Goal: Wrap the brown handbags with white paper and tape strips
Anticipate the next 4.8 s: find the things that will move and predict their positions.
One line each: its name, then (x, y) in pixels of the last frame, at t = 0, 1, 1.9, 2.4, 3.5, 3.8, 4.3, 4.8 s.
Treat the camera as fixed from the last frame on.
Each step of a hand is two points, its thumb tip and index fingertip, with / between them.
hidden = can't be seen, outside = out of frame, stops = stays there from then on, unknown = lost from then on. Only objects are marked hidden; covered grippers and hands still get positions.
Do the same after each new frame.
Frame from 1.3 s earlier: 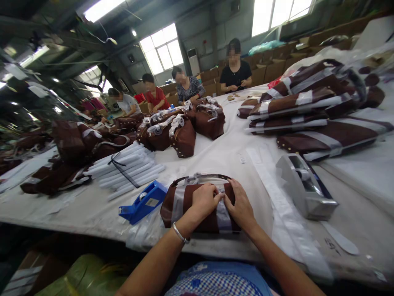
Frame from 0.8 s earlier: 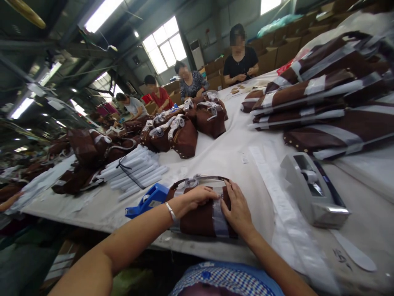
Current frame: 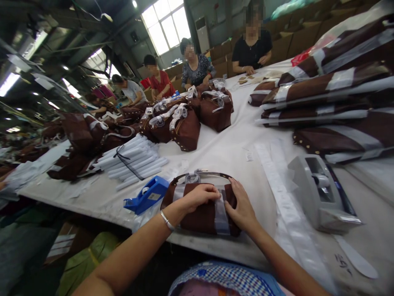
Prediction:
brown handbag: (202, 207) (199, 207) (198, 213) (196, 210) (198, 197) (199, 209) (196, 206) (195, 206)
white paper strip: (221, 214) (220, 212) (222, 207) (222, 207) (200, 212) (202, 214) (207, 212) (203, 222)
left hand: (223, 197)/(219, 197) (224, 190)/(222, 190) (143, 253)/(146, 243) (194, 236)/(192, 211) (180, 195)/(186, 193) (176, 211)/(166, 201) (201, 218)/(198, 217) (206, 218)/(203, 221)
right hand: (228, 199)/(230, 178) (224, 193)/(224, 176) (218, 205)/(216, 190) (226, 217)/(223, 208) (229, 207)/(238, 188) (240, 205)/(246, 189) (214, 212)/(217, 194) (213, 213)/(219, 192)

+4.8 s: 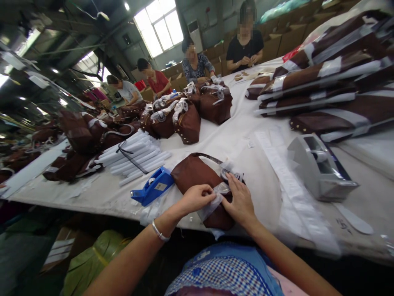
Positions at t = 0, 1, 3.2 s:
brown handbag: (204, 189) (205, 188) (241, 191)
white paper strip: (213, 203) (215, 205) (261, 64)
left hand: (217, 196)/(214, 200) (230, 190)/(227, 197) (221, 207)/(231, 200)
right hand: (222, 194)/(227, 174) (224, 195)/(224, 174) outside/(263, 16)

